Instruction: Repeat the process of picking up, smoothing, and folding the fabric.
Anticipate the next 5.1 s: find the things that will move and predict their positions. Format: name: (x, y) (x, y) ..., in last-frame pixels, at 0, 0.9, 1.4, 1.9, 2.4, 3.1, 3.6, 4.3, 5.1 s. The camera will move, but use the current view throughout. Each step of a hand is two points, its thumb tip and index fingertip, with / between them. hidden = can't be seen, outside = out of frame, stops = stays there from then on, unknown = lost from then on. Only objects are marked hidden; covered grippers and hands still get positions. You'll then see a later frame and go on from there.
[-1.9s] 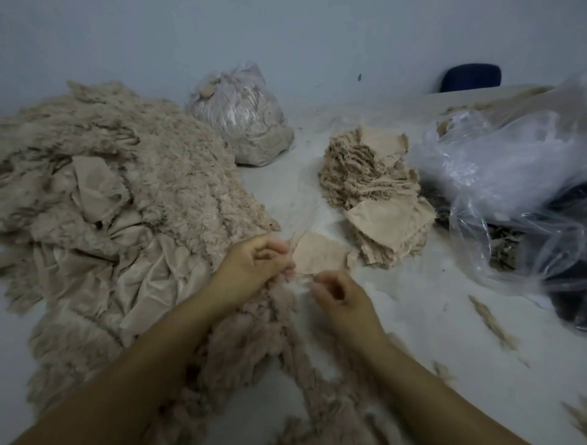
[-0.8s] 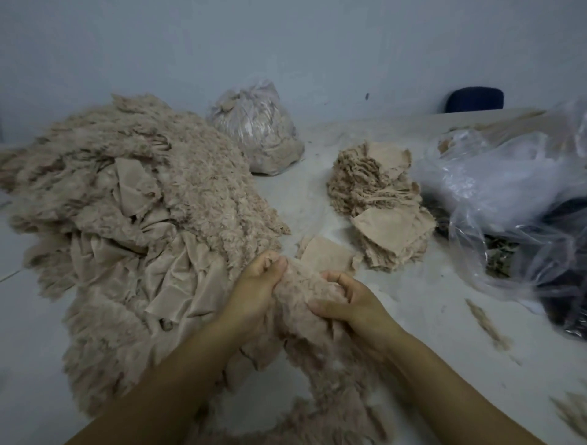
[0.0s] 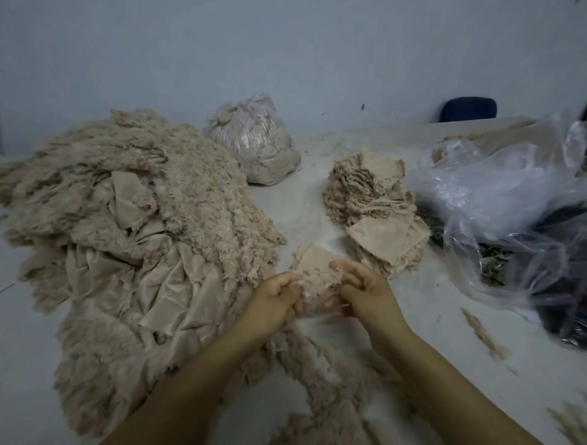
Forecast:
beige cut fabric piece: (319, 286) (326, 303) (319, 269) (328, 260) stops
beige cut fabric piece: hidden hidden hidden hidden (314, 286) (309, 288) (318, 285) (314, 300) (333, 315)
ragged beige fur sheet remnant: (312, 376) (303, 360) (298, 337) (298, 337) (300, 348) (299, 363) (307, 368) (308, 371) (305, 374)
left hand: (299, 284)/(308, 289) (280, 256)/(286, 274) (302, 247)/(301, 262) (288, 230)/(294, 245) (324, 262)/(312, 261) (287, 300)/(283, 285) (313, 295)/(315, 286) (307, 259)/(305, 277) (288, 283)/(287, 299)
right hand: (335, 285)/(326, 269) (326, 279)/(318, 297) (342, 261)/(346, 275) (354, 259)/(363, 260) (318, 263)/(318, 266) (347, 276)/(334, 274) (313, 277)/(313, 290) (322, 276)/(320, 291) (328, 271)/(317, 290)

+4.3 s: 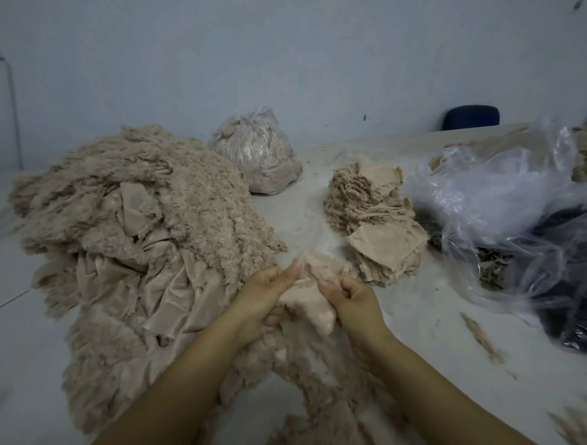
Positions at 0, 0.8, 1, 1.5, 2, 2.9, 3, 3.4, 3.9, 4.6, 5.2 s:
beige cut fabric piece: (310, 303) (329, 318) (323, 313) (317, 316) (311, 310) (304, 280) (269, 263) (323, 282) (314, 297) (307, 274) (307, 274)
ragged beige fur sheet remnant: (303, 372) (302, 378) (305, 372) (306, 371) (305, 373) (307, 372) (306, 374) (304, 366) (304, 366) (304, 366) (317, 412)
left hand: (303, 263)/(301, 281) (287, 288)/(285, 303) (307, 303)/(309, 278) (315, 274)/(315, 268) (300, 258)/(297, 277) (295, 263)/(301, 261) (262, 253)/(264, 250) (317, 264)/(325, 272) (316, 270)/(318, 268) (295, 265)/(297, 255) (278, 331)/(265, 342)
right hand: (319, 280)/(317, 295) (324, 275)/(314, 294) (315, 277)/(303, 292) (307, 290)/(324, 312) (310, 277)/(300, 292) (302, 311)/(304, 325) (319, 322)/(322, 334) (335, 277)/(335, 293) (319, 290)/(314, 288) (347, 317)/(353, 329) (280, 349)/(287, 354)

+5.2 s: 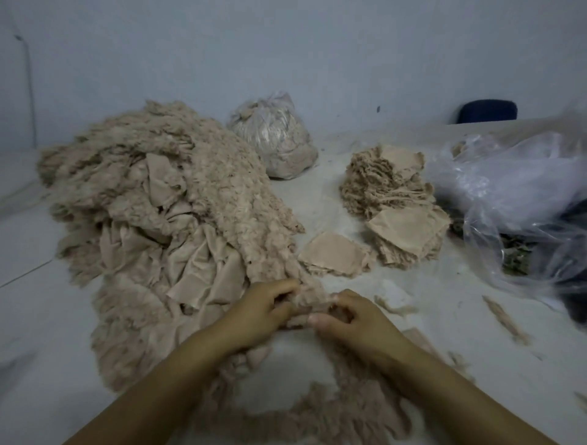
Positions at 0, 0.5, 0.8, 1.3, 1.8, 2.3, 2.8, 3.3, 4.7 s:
beige cut fabric piece: (307, 305) (324, 284) (353, 273) (331, 291) (322, 311) (304, 305) (330, 281) (346, 287) (332, 257)
ragged beige fur sheet remnant: (344, 376) (328, 341) (316, 336) (331, 351) (331, 351) (331, 351) (331, 351) (321, 341) (331, 359)
left hand: (301, 301)/(291, 310) (323, 280)/(316, 289) (304, 268)/(295, 262) (325, 274)/(335, 274) (337, 278)/(340, 291) (321, 273)/(328, 285) (318, 253)/(307, 279) (294, 236)/(282, 263) (304, 296)/(308, 302)
right hand: (307, 315)/(312, 322) (334, 256)/(320, 259) (356, 251)/(348, 249) (311, 287)/(329, 254) (360, 255)/(357, 269) (351, 257)/(355, 279) (343, 251)/(345, 267) (345, 247)/(350, 262) (353, 321)/(329, 307)

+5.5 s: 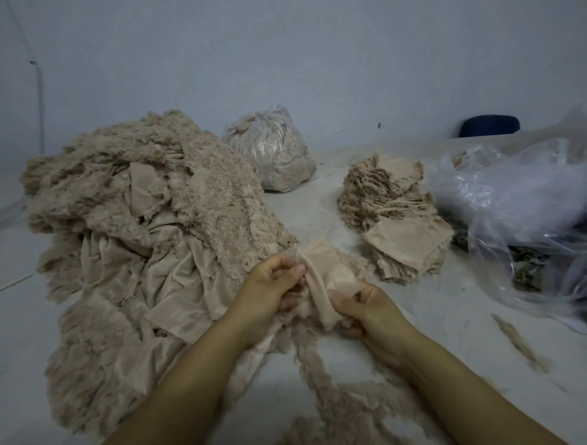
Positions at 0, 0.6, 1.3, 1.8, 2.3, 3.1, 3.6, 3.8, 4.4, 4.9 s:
beige cut fabric piece: (326, 283) (329, 287) (331, 277) (334, 265) (352, 241) (412, 220) (408, 219) (407, 225) stops
beige cut fabric piece: hidden hidden hidden hidden hidden hidden hidden hidden (237, 359) (328, 283)
ragged beige fur sheet remnant: (316, 376) (316, 376) (316, 376) (316, 376) (316, 376) (316, 376) (316, 376) (316, 376) (318, 393) (319, 361)
left hand: (305, 271)/(305, 272) (311, 263)/(311, 280) (321, 257)/(321, 249) (324, 258)/(299, 236) (349, 236)/(350, 229) (402, 221)/(381, 216) (398, 220)/(375, 217) (371, 221)/(354, 214) (247, 334)/(239, 343) (312, 277)/(297, 291)
right hand: (325, 299)/(319, 298) (349, 273)/(351, 284) (356, 270)/(351, 283) (362, 312)/(362, 321) (384, 268)/(372, 286) (401, 262)/(395, 268) (369, 281)/(380, 300) (372, 276)/(371, 289) (329, 351)/(327, 361) (341, 269)/(338, 279)

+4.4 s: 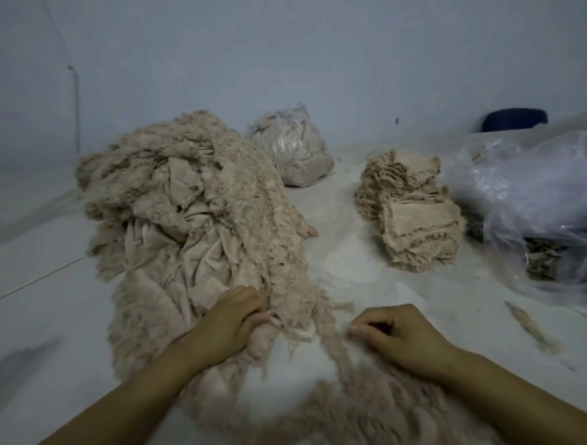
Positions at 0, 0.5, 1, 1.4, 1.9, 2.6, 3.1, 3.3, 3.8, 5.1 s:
beige cut fabric piece: (266, 328) (347, 268) (363, 271) (348, 297) (351, 287) (370, 263) (387, 230) (412, 201) (423, 213) (423, 213)
ragged beige fur sheet remnant: (338, 358) (338, 333) (352, 325) (352, 325) (352, 325) (352, 325) (352, 325) (352, 325) (352, 347) (354, 347)
left hand: (273, 310)/(264, 319) (332, 262)/(317, 275) (351, 258)/(338, 264) (348, 260)/(346, 272) (334, 245)/(337, 259) (363, 255)/(366, 265) (364, 230)/(353, 219) (373, 199)/(361, 189) (273, 319)/(268, 306) (328, 278)/(323, 277)
right hand: (347, 327)/(345, 336) (358, 255)/(355, 265) (363, 268)/(360, 272) (350, 274)/(368, 295) (354, 267)/(368, 278) (375, 258)/(367, 238) (405, 223)/(406, 201) (424, 202)/(433, 182) (375, 314)/(366, 317) (350, 273)/(366, 290)

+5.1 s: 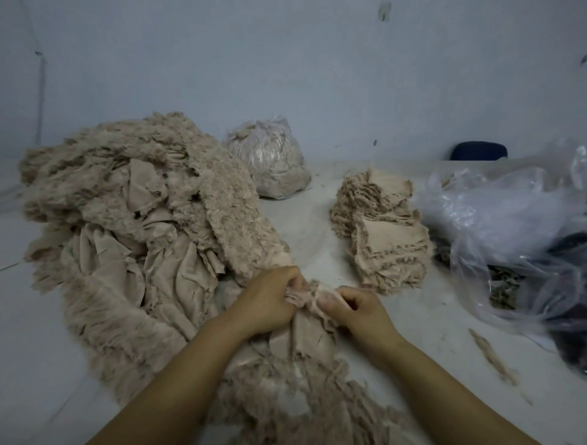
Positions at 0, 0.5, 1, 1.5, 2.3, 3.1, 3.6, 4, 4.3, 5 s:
beige cut fabric piece: (314, 301) (334, 292) (335, 307) (329, 310) hidden hidden hidden hidden hidden hidden
beige cut fabric piece: hidden hidden hidden hidden (304, 289) (344, 313) (343, 311) (373, 306) stops
ragged beige fur sheet remnant: (316, 376) (311, 386) (308, 392) (289, 381) (284, 373) (304, 393) (304, 393) (294, 391) (287, 382) (289, 381)
left hand: (296, 298)/(290, 297) (348, 274)/(339, 289) (325, 291)/(322, 284) (276, 271)/(276, 268) (283, 275)/(294, 278) (337, 307)/(330, 313) (316, 285)/(309, 301) (273, 351)/(271, 349) (289, 316)/(286, 318) (289, 316)/(293, 302)
right hand: (318, 294)/(333, 312) (349, 278)/(328, 292) (344, 282)/(345, 287) (340, 303)/(336, 303) (302, 284)/(305, 286) (350, 275)/(347, 285) (366, 281)/(377, 281) (312, 302)/(306, 293) (298, 323)/(297, 326) (301, 290)/(317, 321)

